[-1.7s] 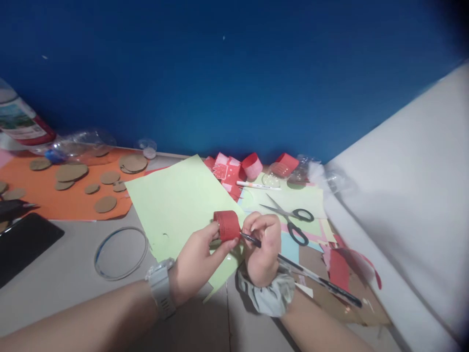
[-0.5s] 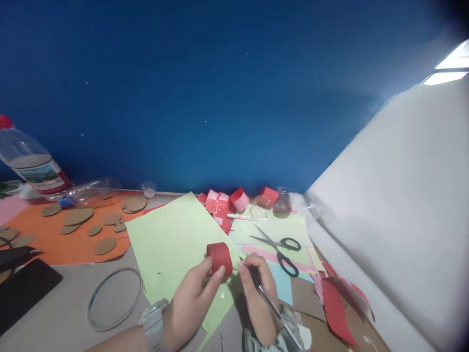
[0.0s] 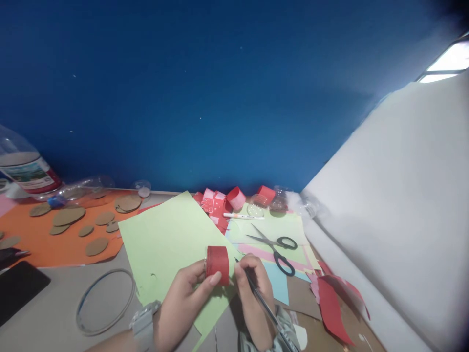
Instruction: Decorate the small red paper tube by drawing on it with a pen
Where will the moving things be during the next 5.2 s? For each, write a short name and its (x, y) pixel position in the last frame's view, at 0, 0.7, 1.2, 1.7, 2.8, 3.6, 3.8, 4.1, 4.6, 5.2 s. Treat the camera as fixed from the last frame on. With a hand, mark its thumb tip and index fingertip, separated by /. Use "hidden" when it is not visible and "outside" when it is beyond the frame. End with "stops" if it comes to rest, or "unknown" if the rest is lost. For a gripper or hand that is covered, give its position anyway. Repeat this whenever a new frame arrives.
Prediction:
small red paper tube: (218, 264) (222, 264) (216, 253) (217, 257) (224, 266) stops
black and clear pen: (265, 306) (262, 305) (251, 313) (253, 315) (289, 328) (289, 323) stops
left hand: (222, 267)/(227, 274) (223, 290)/(231, 277) (212, 257)/(213, 267) (219, 273)/(221, 269) (224, 280)/(230, 296) (221, 282)/(236, 291) (221, 280)/(233, 296) (221, 280)/(231, 300) (221, 280)/(235, 297) (221, 280)/(235, 291)
right hand: (238, 263)/(237, 274) (233, 266)/(227, 276) (223, 271)/(222, 279) (225, 270)/(224, 281) (232, 275)/(238, 291) (233, 273)/(239, 288) (232, 272)/(238, 288) (232, 270)/(238, 287) (231, 274)/(238, 290) (231, 275)/(239, 289)

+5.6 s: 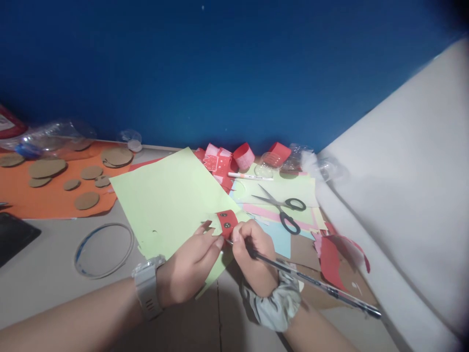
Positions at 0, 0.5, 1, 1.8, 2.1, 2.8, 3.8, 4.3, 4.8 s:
black and clear pen: (298, 274) (297, 277) (299, 281) (304, 296) (296, 297) (297, 295) (301, 276) (301, 276) (304, 282)
left hand: (224, 236)/(239, 248) (224, 236)/(238, 247) (225, 235)/(235, 254) (220, 234)/(226, 250) (230, 243)/(234, 249) (230, 237)/(228, 251) (229, 241)/(230, 253) (228, 240)/(233, 251) (224, 241)/(227, 253)
right hand: (235, 232)/(242, 246) (233, 235)/(242, 250) (231, 238)/(241, 252) (235, 244)/(243, 260) (243, 246)/(245, 261) (242, 242)/(244, 254) (237, 232)/(243, 247) (236, 233)/(244, 249) (235, 237)/(243, 253)

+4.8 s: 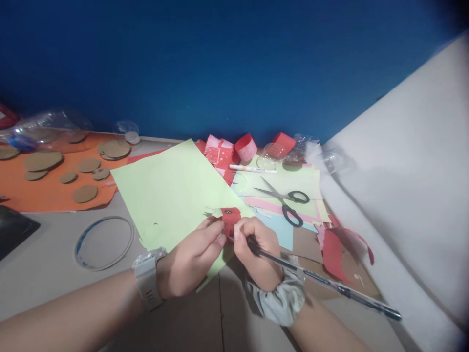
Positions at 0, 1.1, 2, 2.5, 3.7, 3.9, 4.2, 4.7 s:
black and clear pen: (308, 274) (306, 273) (305, 292) (311, 285) (311, 280) (312, 279) (310, 279) (314, 294)
left hand: (226, 233)/(229, 245) (226, 232)/(227, 247) (234, 244)/(240, 242) (231, 240)/(234, 249) (229, 239)/(231, 247) (229, 239)/(231, 246) (230, 238)/(233, 244) (229, 243)/(232, 246)
right hand: (236, 229)/(245, 245) (235, 230)/(243, 244) (252, 242)/(255, 255) (241, 231)/(247, 245) (240, 229)/(248, 243) (238, 230)/(246, 243) (238, 230)/(247, 244) (245, 238)/(252, 253)

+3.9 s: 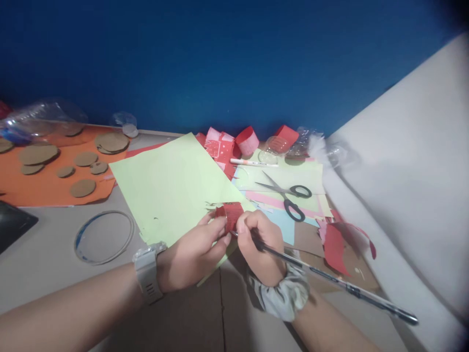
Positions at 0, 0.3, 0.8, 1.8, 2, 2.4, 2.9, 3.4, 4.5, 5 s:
black and clear pen: (316, 273) (314, 273) (318, 287) (313, 275) (312, 274) (313, 271) (317, 271) (317, 274) (319, 282) (305, 293)
right hand: (239, 224)/(248, 237) (240, 224)/(249, 238) (247, 232)/(254, 247) (244, 222)/(251, 236) (243, 222)/(250, 236) (242, 222)/(250, 236) (240, 225)/(249, 239) (238, 228)/(247, 242) (235, 230)/(247, 244) (245, 241)/(252, 256)

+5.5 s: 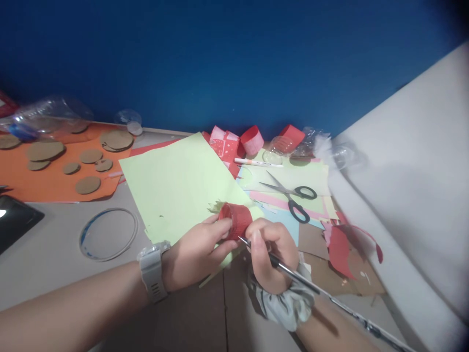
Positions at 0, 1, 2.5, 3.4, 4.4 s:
black and clear pen: (320, 291) (320, 284) (311, 290) (301, 284) (291, 272)
right hand: (252, 236)/(258, 250) (245, 229)/(253, 241) (264, 238)/(263, 253) (255, 238)/(257, 250) (256, 231)/(253, 243)

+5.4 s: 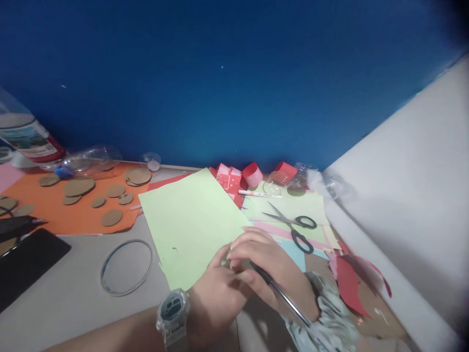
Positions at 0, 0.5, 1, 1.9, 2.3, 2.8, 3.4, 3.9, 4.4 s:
small red paper tube: hidden (246, 256) hidden hidden (238, 244) (239, 246) (239, 246) (240, 247) (247, 257)
black and clear pen: (282, 294) (308, 295) (267, 301) (273, 302) (299, 275) (288, 280) (292, 286) (292, 285) (300, 291)
right hand: (238, 267)/(231, 267) (287, 252)/(277, 250) (248, 253)/(241, 261) (245, 252)/(232, 261) (300, 253)/(276, 241) (269, 250)/(258, 253) (270, 248)/(258, 253) (268, 248)/(258, 253) (273, 239)/(264, 243)

